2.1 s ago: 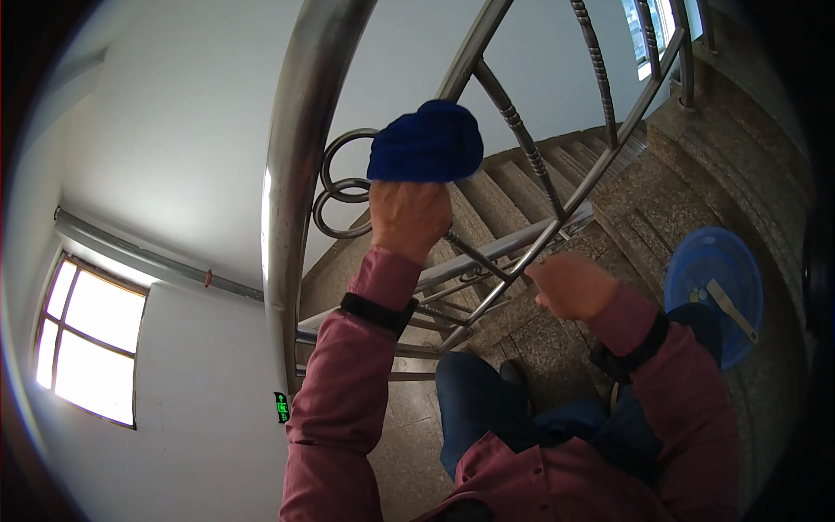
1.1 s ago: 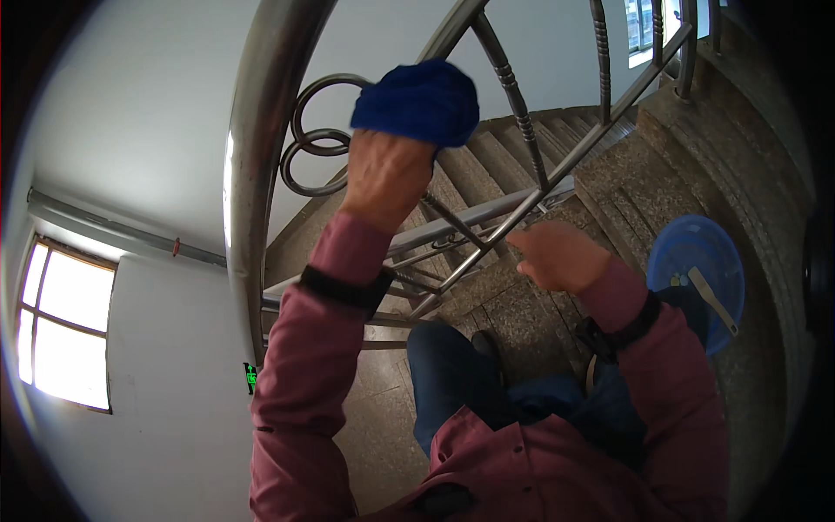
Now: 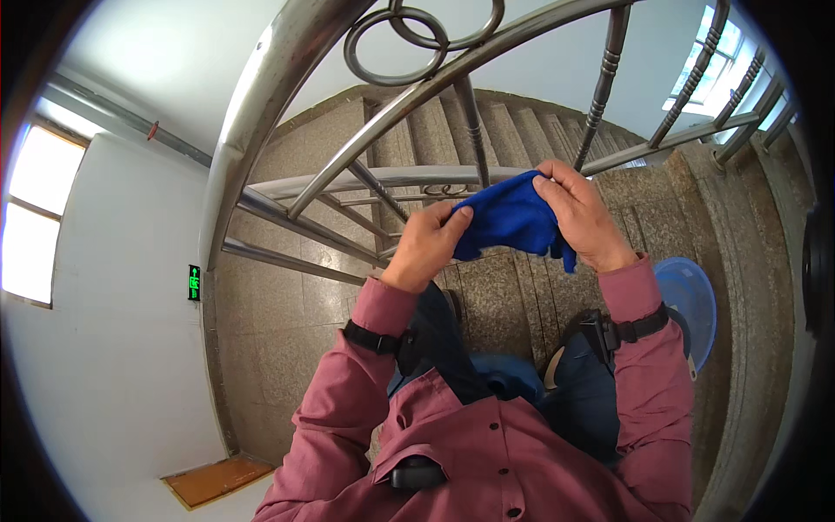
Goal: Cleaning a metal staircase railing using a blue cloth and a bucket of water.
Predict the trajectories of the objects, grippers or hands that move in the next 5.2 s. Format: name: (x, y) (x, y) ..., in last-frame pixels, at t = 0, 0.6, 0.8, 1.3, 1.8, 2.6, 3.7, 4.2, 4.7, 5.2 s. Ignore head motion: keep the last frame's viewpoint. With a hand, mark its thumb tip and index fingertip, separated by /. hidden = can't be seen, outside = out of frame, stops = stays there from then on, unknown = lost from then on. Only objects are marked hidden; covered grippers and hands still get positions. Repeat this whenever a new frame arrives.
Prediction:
blue cloth: (511, 218) (488, 242) (472, 225) (383, 213) (387, 173) (390, 187) (399, 199) (395, 198) stops
left hand: (470, 212)/(470, 225) (485, 240)/(502, 230) (479, 229)/(495, 218) (349, 202)/(380, 184) (355, 160)/(350, 158) (369, 168)/(361, 160) (386, 186)/(386, 176) (384, 187)/(380, 166) (379, 193)/(376, 173) (375, 189)/(371, 175)
right hand: (537, 181)/(531, 186) (465, 223)/(461, 212) (463, 238)/(456, 223) (487, 264)/(472, 205) (510, 275)/(495, 221) (525, 278)/(515, 232) (526, 279)/(517, 241) stops

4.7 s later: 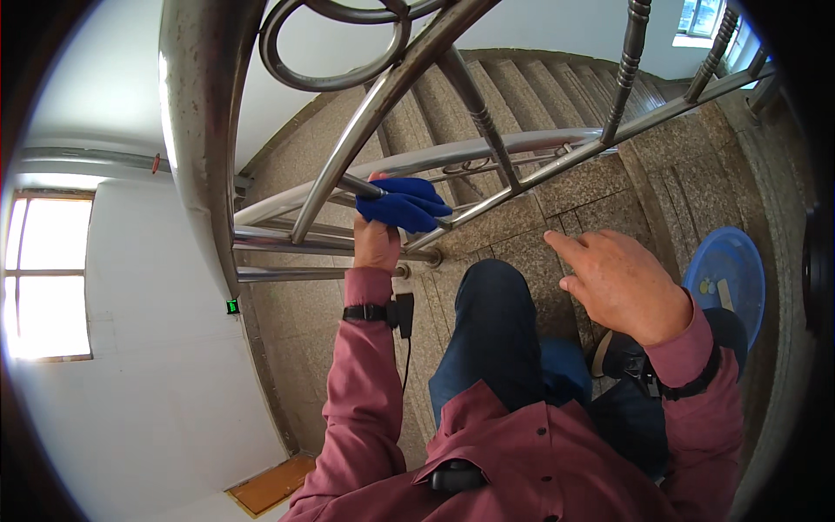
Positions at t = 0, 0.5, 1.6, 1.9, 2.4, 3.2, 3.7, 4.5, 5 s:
blue cloth: (401, 205) (398, 203) (401, 206) (404, 210) (403, 209) (413, 216) (408, 198) (428, 210) (437, 215)
left hand: (385, 198)/(378, 173) (379, 194)/(372, 177) (370, 195)/(387, 185) (393, 197)/(390, 191) (384, 205)/(379, 183) (390, 203)/(404, 195) (385, 184)/(375, 179) (416, 198)/(394, 190) (426, 209)/(410, 199)
right hand: (570, 285)/(558, 238) (568, 285)/(555, 239) (571, 285)/(560, 240) (569, 284)/(560, 238) (573, 286)/(563, 242) (577, 287)/(568, 240) (579, 289)/(568, 243) (593, 291)/(590, 260) (599, 301)/(590, 255)

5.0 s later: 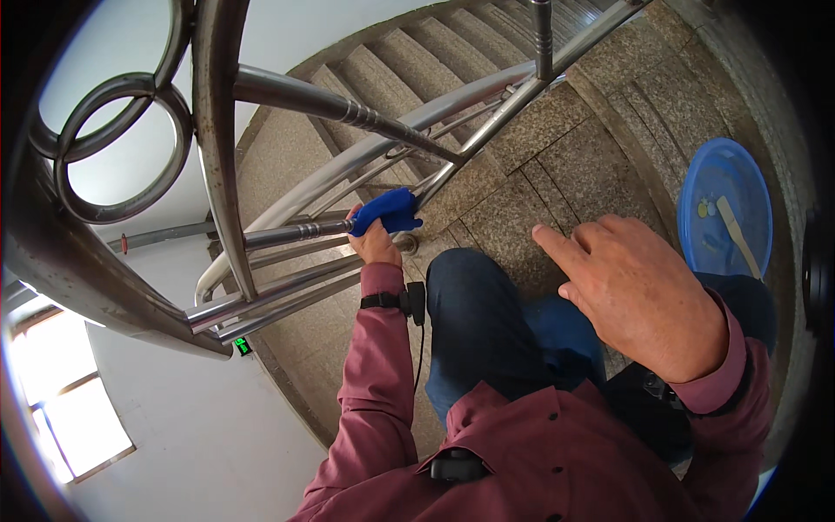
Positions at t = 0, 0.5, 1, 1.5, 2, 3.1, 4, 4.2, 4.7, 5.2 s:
blue cloth: (388, 211) (395, 213) (400, 212) (404, 209) (399, 212) (386, 209) (361, 205) (351, 205) (340, 222) (381, 196)
left hand: (374, 210)/(355, 204) (388, 210)/(372, 206) (397, 207)/(386, 205) (406, 200)/(403, 198) (406, 223)/(396, 209) (374, 209)/(373, 204) (334, 201)/(338, 201) (322, 202)/(327, 201) (309, 225)/(314, 216) (371, 203)/(374, 185)
right hand: (578, 288)/(554, 236) (574, 289)/(553, 237) (577, 293)/(558, 239) (573, 295)/(554, 241) (563, 293)/(548, 245) (547, 284)/(536, 247) (540, 274)/(532, 237) (538, 276)/(532, 237) (550, 274)/(538, 231) (564, 290)/(545, 237)

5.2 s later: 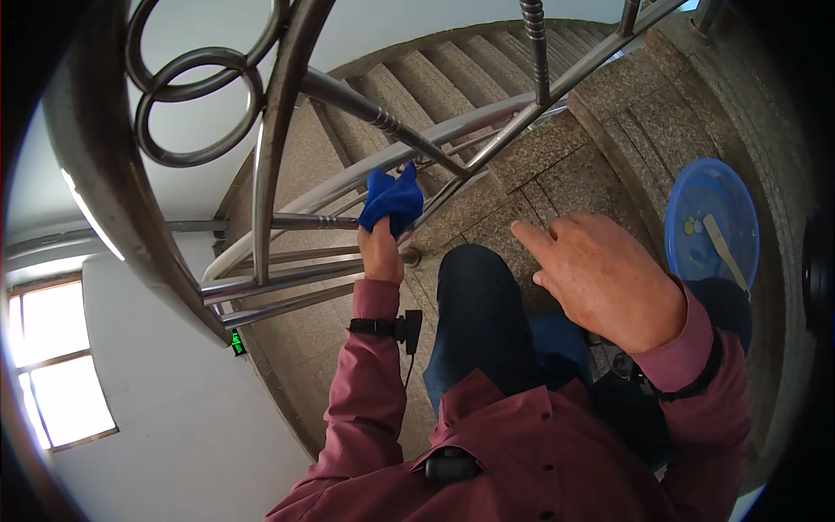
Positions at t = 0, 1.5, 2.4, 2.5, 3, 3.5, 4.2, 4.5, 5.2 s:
blue cloth: (393, 200) (475, 187) (444, 199) (440, 202) (427, 209) (444, 197) (375, 176) (349, 104) (382, 100)
left hand: (383, 205)/(387, 190) (470, 190)/(465, 179) (446, 210)/(434, 192) (445, 219)/(429, 196) (435, 229)/(417, 208) (455, 207)/(452, 190) (397, 175)/(412, 165) (349, 81)/(375, 85) (373, 68)/(368, 64)
right hand: (549, 279)/(533, 232) (573, 293)/(555, 240) (576, 290)/(560, 239) (577, 289)/(560, 239) (567, 288)/(555, 242) (554, 268)/(549, 229) (530, 235)/(516, 192) (526, 229)/(512, 188) (531, 235)/(529, 209)

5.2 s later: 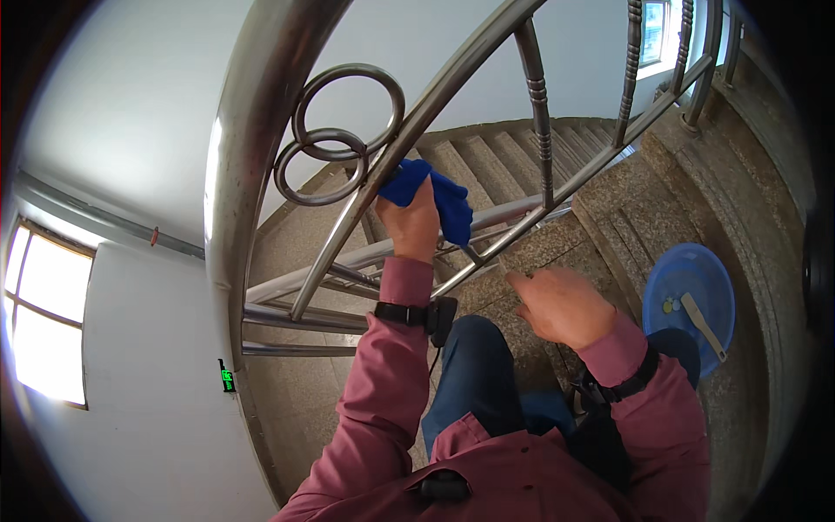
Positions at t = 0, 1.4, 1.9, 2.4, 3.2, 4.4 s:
blue cloth: (431, 196) (436, 203) (436, 201) (437, 203) (441, 210) (451, 221)
left hand: (428, 170)/(425, 166) (434, 181)/(424, 177) (429, 186)/(383, 174) (438, 188)/(423, 172) (438, 199)/(424, 178) (452, 206)/(436, 196)

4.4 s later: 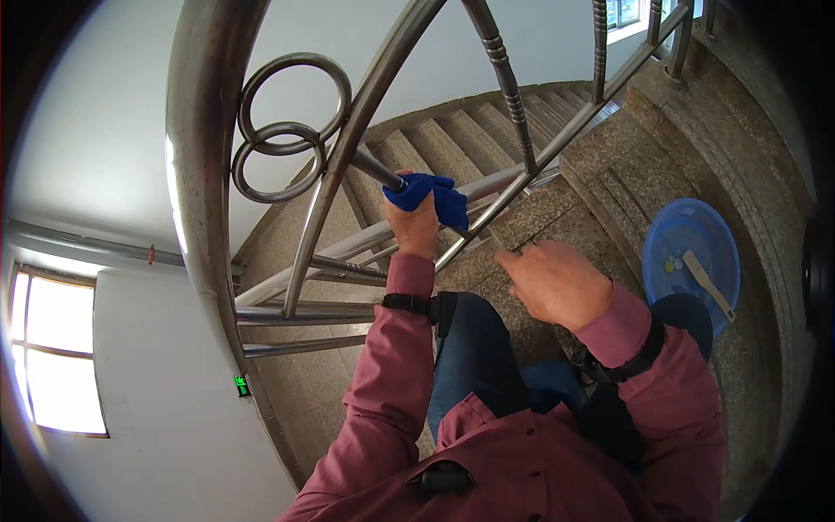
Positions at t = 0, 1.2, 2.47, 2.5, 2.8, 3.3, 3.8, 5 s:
blue cloth: (432, 197) (445, 211) (464, 224) (465, 225) (463, 227) (467, 228) (465, 228) (457, 218)
left hand: (431, 182)/(413, 173) (449, 202)/(433, 190) (470, 228)/(457, 210) (470, 228)/(458, 210) (473, 235)/(458, 213) (479, 237)/(466, 216) (469, 221)/(458, 218) (447, 200)/(444, 195)
right hand: (516, 289)/(514, 265) (520, 295)/(517, 266) (535, 303)/(531, 274) (536, 303)/(531, 274) (534, 306)/(527, 275) (539, 309)/(531, 278) (522, 307)/(518, 282) (522, 291)/(521, 265)

